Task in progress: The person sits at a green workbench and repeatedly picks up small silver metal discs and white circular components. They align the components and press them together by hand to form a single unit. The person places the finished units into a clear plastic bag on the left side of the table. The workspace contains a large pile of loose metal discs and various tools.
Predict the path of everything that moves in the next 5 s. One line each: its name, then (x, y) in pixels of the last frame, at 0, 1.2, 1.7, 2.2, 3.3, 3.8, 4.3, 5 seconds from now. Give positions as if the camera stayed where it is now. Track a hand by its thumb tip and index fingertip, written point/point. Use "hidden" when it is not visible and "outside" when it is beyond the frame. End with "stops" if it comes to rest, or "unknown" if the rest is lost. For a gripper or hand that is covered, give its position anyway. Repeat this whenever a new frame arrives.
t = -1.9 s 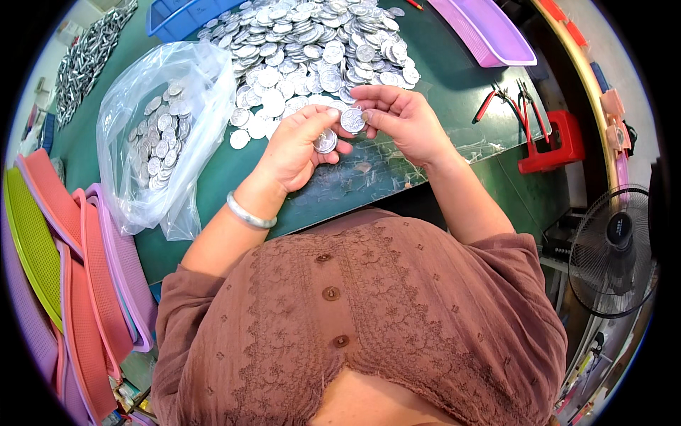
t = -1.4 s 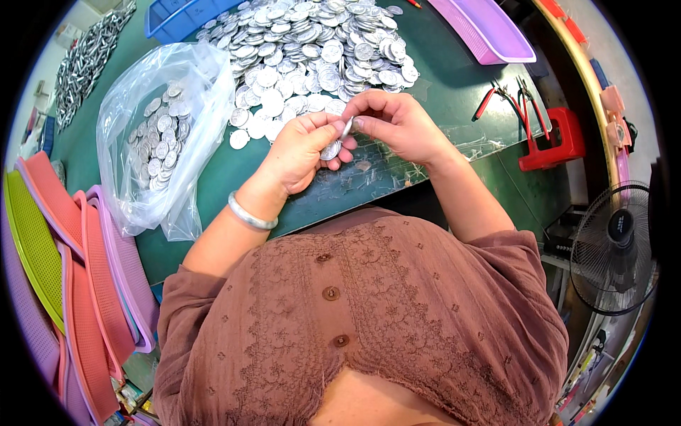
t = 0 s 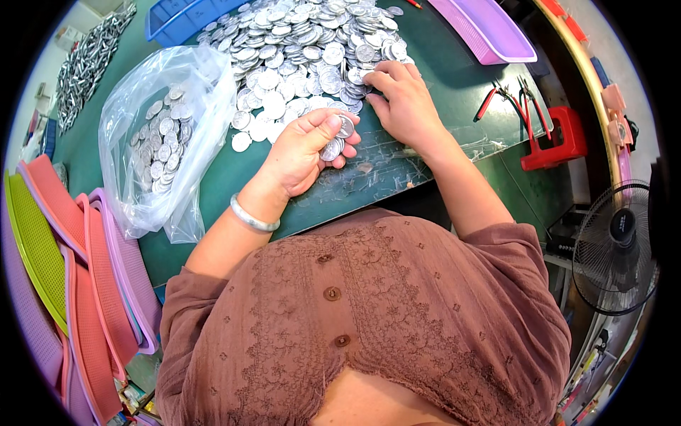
silver metal disc: hidden (349, 122) (374, 137) hidden hidden hidden hidden hidden
silver metal disc: hidden hidden hidden hidden (341, 114) (343, 116) (334, 131) hidden
silver metal disc: hidden hidden hidden hidden hidden hidden (361, 89) (341, 120)
left hand: (336, 116)/(354, 121) (344, 127)/(351, 122) (348, 132)/(356, 133) (345, 130)/(353, 131) (330, 115)/(342, 119) stops
right hand: (374, 95)/(369, 79) (363, 132)/(367, 127) (391, 138)/(392, 137) (394, 98)/(398, 84) (363, 116)/(360, 112) (363, 117)/(357, 116) (361, 99)/(364, 91) (356, 112)/(349, 103)

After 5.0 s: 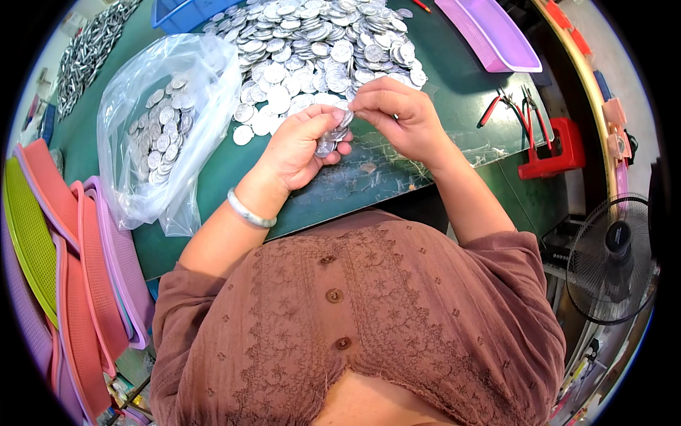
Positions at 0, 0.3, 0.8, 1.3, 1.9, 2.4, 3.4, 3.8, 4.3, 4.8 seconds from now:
left hand: (336, 112)/(343, 117) (337, 112)/(337, 112) (328, 110)/(333, 107) (327, 111)/(334, 108) (329, 117)/(339, 106) (328, 108)/(343, 120) (339, 117)/(344, 117) stops
right hand: (363, 111)/(356, 102) (369, 99)/(367, 81) (375, 102)/(375, 94) (373, 101)/(373, 85) (371, 98)/(370, 83) (365, 107)/(356, 104) (371, 108)/(364, 112) (371, 109)/(364, 109) (372, 107)/(366, 110) (373, 113)/(365, 114)

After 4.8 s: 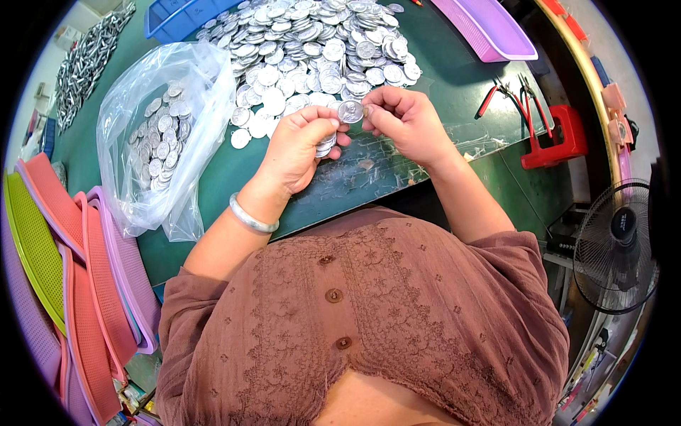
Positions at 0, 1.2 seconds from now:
right hand: (367, 110)/(360, 111) (371, 79)/(370, 77)

